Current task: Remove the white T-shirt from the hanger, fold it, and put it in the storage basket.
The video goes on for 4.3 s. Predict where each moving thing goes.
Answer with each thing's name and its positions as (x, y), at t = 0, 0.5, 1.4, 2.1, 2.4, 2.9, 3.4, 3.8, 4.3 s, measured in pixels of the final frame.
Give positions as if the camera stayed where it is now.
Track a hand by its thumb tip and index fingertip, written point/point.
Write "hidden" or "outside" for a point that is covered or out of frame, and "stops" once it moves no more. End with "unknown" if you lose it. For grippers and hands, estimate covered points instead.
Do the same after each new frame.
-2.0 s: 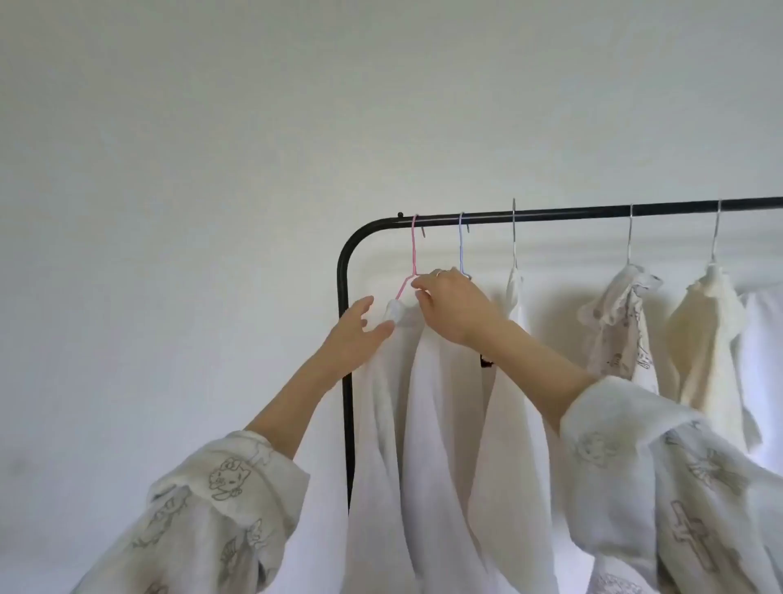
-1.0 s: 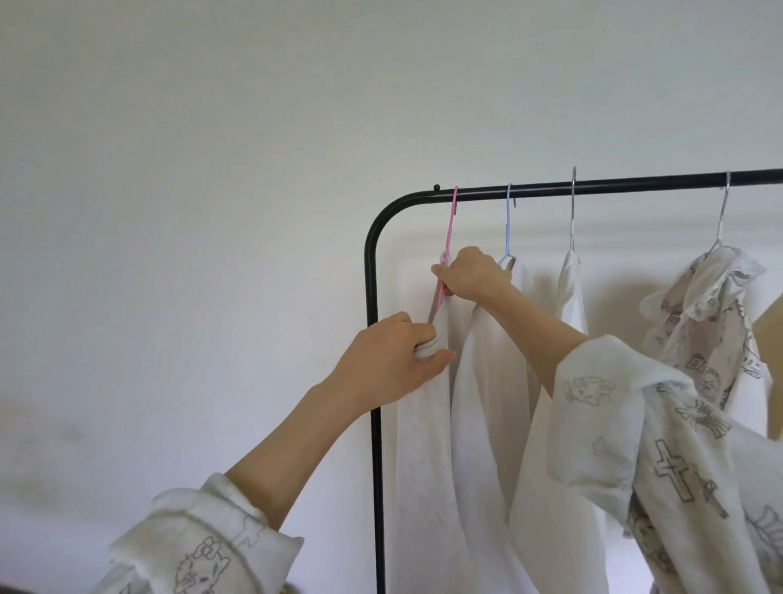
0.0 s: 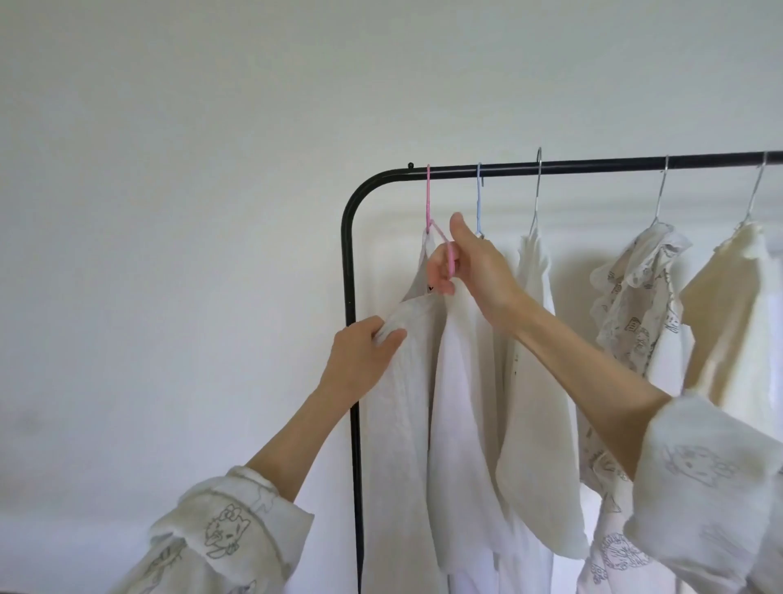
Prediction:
white T-shirt with keychain print: (398, 447) (416, 452) (350, 573) outside hidden hidden hidden hidden hidden
pink wire hanger: (439, 239) (491, 228) (416, 282) (416, 282) hidden hidden hidden hidden hidden
left hand: (401, 325)/(379, 346) (443, 340)/(437, 352) (313, 377)/(318, 381) outside unknown
right hand: (448, 215)/(439, 283) (572, 160)/(568, 199) (319, 434)/(346, 398) outside unknown

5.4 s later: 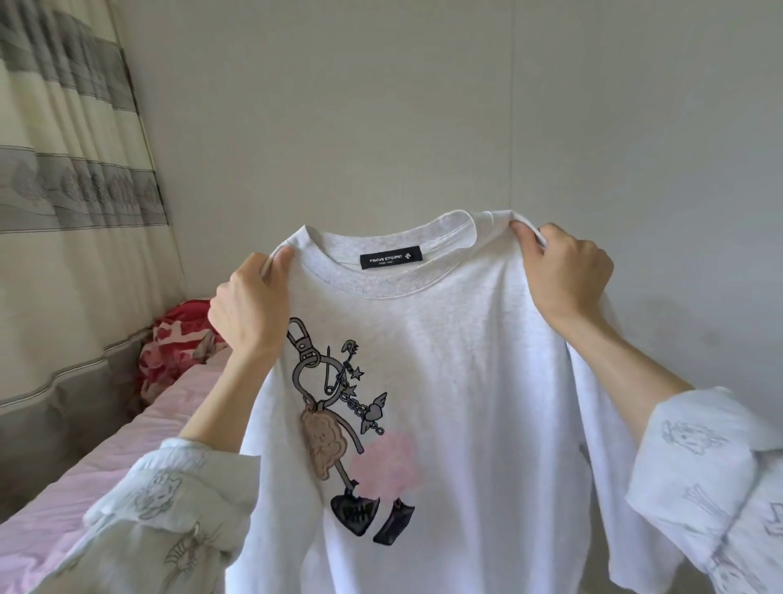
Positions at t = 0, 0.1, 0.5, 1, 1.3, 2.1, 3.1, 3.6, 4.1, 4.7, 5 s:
white T-shirt with keychain print: (434, 447) (428, 453) (411, 517) (403, 507) (408, 546) (410, 570) (399, 590) outside outside outside outside
left hand: (282, 242)/(262, 290) (277, 244)/(263, 287) (304, 349)/(287, 372) (339, 395)/(328, 411) (334, 436)/(331, 438) (313, 574)/(317, 584) outside outside outside outside outside
right hand: (523, 221)/(555, 260) (511, 230)/(548, 265) (464, 344)/(488, 364) (434, 387)/(448, 399) (424, 434)/(431, 432) (366, 581)/(366, 570) outside outside outside outside outside

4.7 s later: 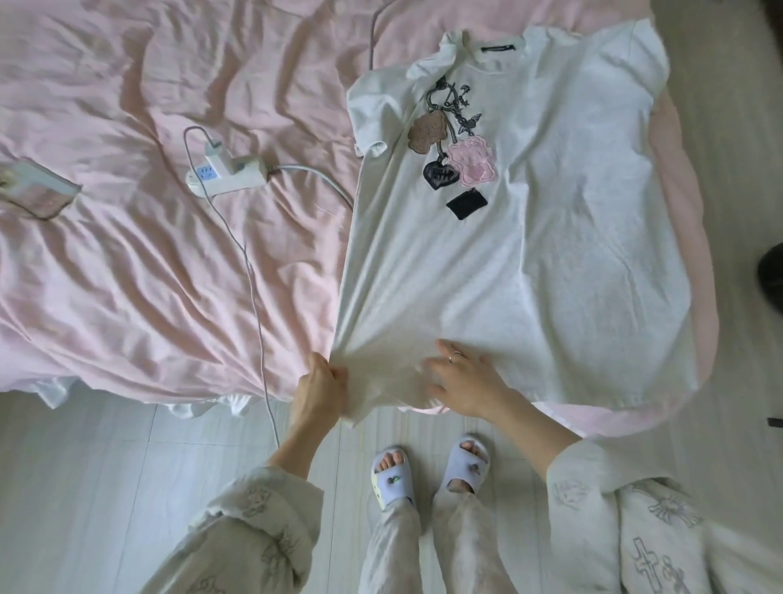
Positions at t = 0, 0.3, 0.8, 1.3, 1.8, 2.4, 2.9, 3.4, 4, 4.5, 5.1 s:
white T-shirt with keychain print: (514, 220) (516, 222) (539, 223) (542, 223) (583, 224) (580, 222) (551, 219) (522, 194) (511, 151) stops
left hand: (332, 367)/(324, 375) (343, 342)/(344, 332) (576, 328)/(574, 316) (643, 337)/(641, 316) (657, 353)/(656, 315) (680, 356)/(674, 349) (515, 221)/(515, 214) (340, 147)/(351, 145) (323, 80)/(327, 98) (325, 73)/(332, 74) (305, 72)/(311, 80)
right hand: (428, 382)/(423, 357) (487, 341)/(487, 330) (694, 367)/(703, 340) (675, 346)/(674, 347) (727, 352)/(724, 358) (747, 385)/(744, 381) (624, 209)/(618, 206) (433, 123)/(436, 123) (392, 106)/(389, 89) (390, 122)/(388, 117) (396, 99)/(392, 102)

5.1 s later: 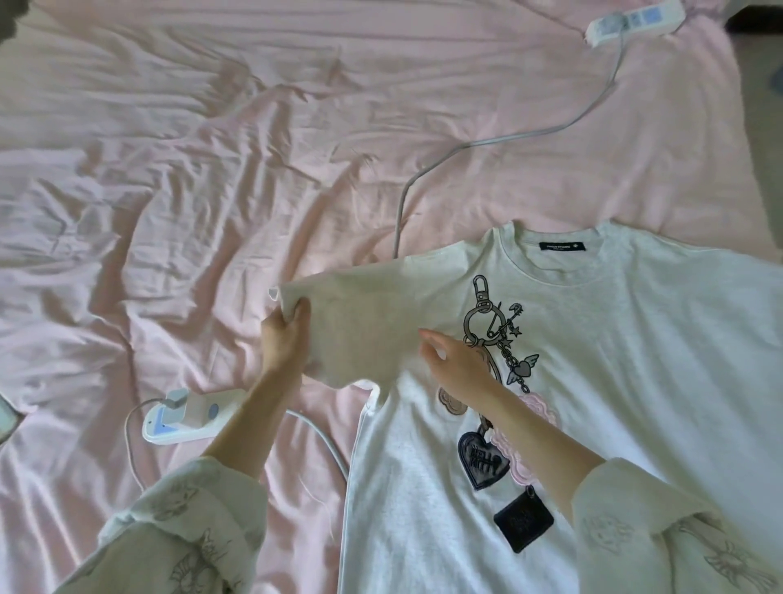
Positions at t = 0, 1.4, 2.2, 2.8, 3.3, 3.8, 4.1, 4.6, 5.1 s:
white T-shirt with keychain print: (581, 465) (657, 466) (670, 468) (565, 442) (668, 465) (601, 482) (583, 511) (606, 585) (594, 564)
left hand: (304, 302)/(313, 308) (775, 285)/(721, 304) (685, 317)/(707, 320) (759, 391)/(752, 342) (739, 345)/(709, 326) (568, 406)/(571, 401) (557, 543)/(557, 493) outside outside
right hand: (420, 341)/(415, 326) (754, 373)/(728, 345) outside outside outside (657, 446)/(629, 408) (655, 542)/(642, 489) outside outside

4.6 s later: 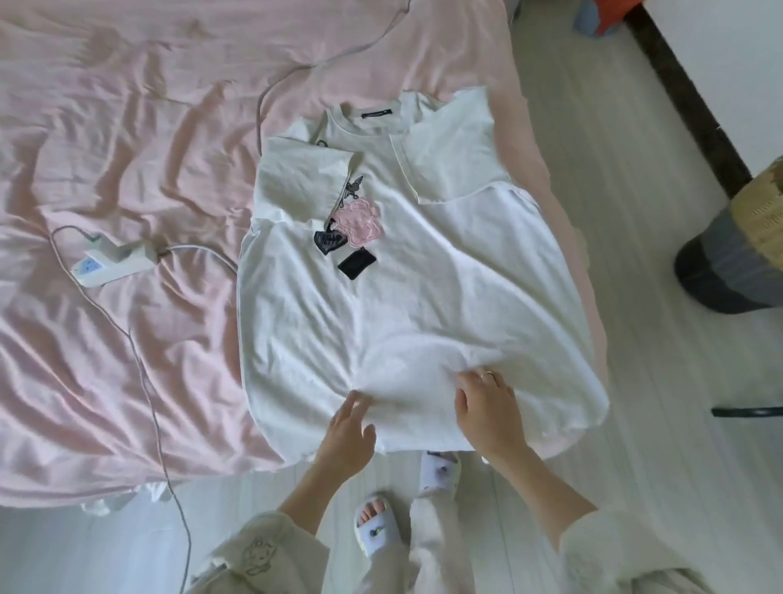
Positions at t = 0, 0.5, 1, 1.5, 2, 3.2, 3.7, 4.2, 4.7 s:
white T-shirt with keychain print: (410, 282) (409, 281) (413, 282) (415, 271) (400, 178) (388, 178) (398, 189) (398, 171) (444, 160)
left hand: (369, 420)/(369, 391) (369, 413)/(373, 433) (361, 384)/(377, 380) (299, 373)/(298, 371) (252, 173)/(254, 169) (286, 151)/(281, 149) (271, 237)/(237, 274) (267, 181)/(267, 192) (522, 164)/(523, 159)
right hand: (463, 388)/(460, 387) (523, 399)/(505, 418) (540, 393)/(533, 407) (595, 359)/(598, 369) (612, 161)/(589, 166) (453, 106)/(445, 117) (366, 218)/(366, 205) (388, 195)/(385, 202) (540, 110)/(506, 143)

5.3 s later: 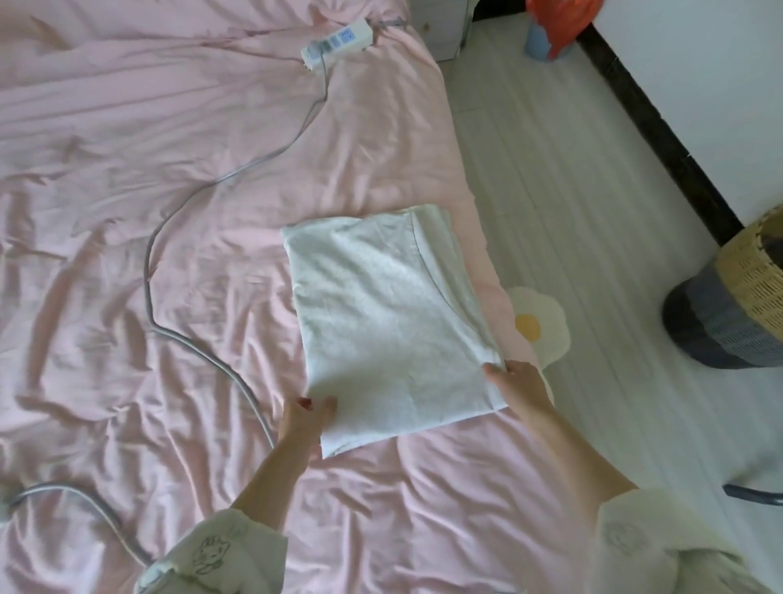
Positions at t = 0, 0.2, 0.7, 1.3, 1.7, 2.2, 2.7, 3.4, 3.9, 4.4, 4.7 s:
white T-shirt with keychain print: (391, 325) (394, 326) (395, 360) (378, 319) (381, 311) (380, 314) (422, 361) outside outside outside outside
left hand: (339, 401)/(321, 415) (340, 398)/(339, 412) (333, 448)/(335, 451) (279, 332)/(286, 350) (285, 322)/(289, 323) (317, 330)/(315, 343) (340, 347)/(357, 354) outside outside outside outside
right hand: (486, 367)/(488, 381) (466, 344)/(489, 347) (466, 404)/(476, 406) (466, 313)/(466, 310) (451, 281)/(469, 291) (421, 291)/(426, 312) (504, 372)/(494, 371) outside outside outside outside

